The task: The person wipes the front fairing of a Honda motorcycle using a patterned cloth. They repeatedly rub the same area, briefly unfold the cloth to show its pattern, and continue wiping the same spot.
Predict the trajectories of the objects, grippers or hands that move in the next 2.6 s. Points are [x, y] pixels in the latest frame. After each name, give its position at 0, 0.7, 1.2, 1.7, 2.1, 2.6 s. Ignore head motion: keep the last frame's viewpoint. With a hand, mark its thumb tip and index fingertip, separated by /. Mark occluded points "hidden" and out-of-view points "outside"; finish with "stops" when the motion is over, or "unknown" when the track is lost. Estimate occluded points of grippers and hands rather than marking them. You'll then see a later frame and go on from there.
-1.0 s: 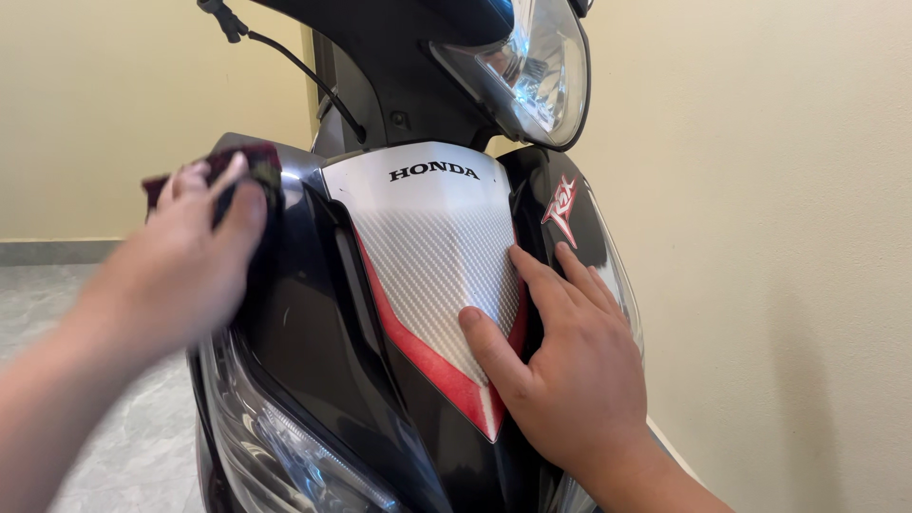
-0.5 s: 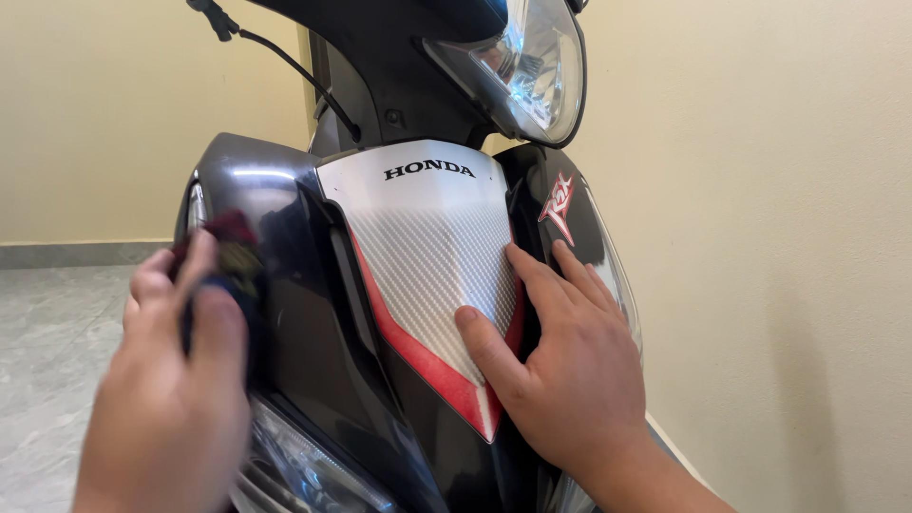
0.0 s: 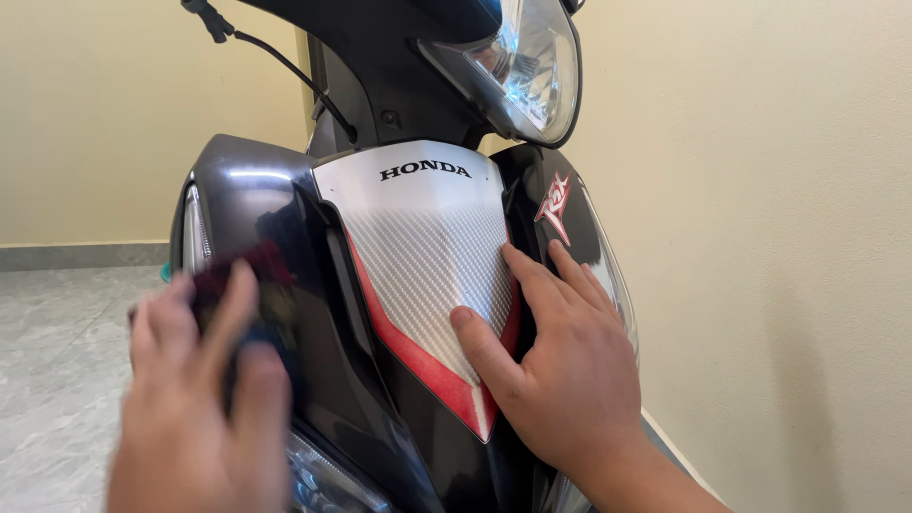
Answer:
dark patterned cloth: [245, 306] [233, 235] [235, 260] [556, 194] [733, 210] [552, 224]
left hand: [265, 345]/[245, 271] [261, 251]/[248, 209] [197, 258]/[218, 226] [567, 85]/[539, 133] [483, 91]/[509, 142] [466, 262]/[419, 164]
right hand: [463, 312]/[507, 252] [464, 313]/[508, 252] [466, 313]/[507, 252] [670, 64]/[463, 110] [710, 165]/[684, 184] [505, 252]/[528, 187]

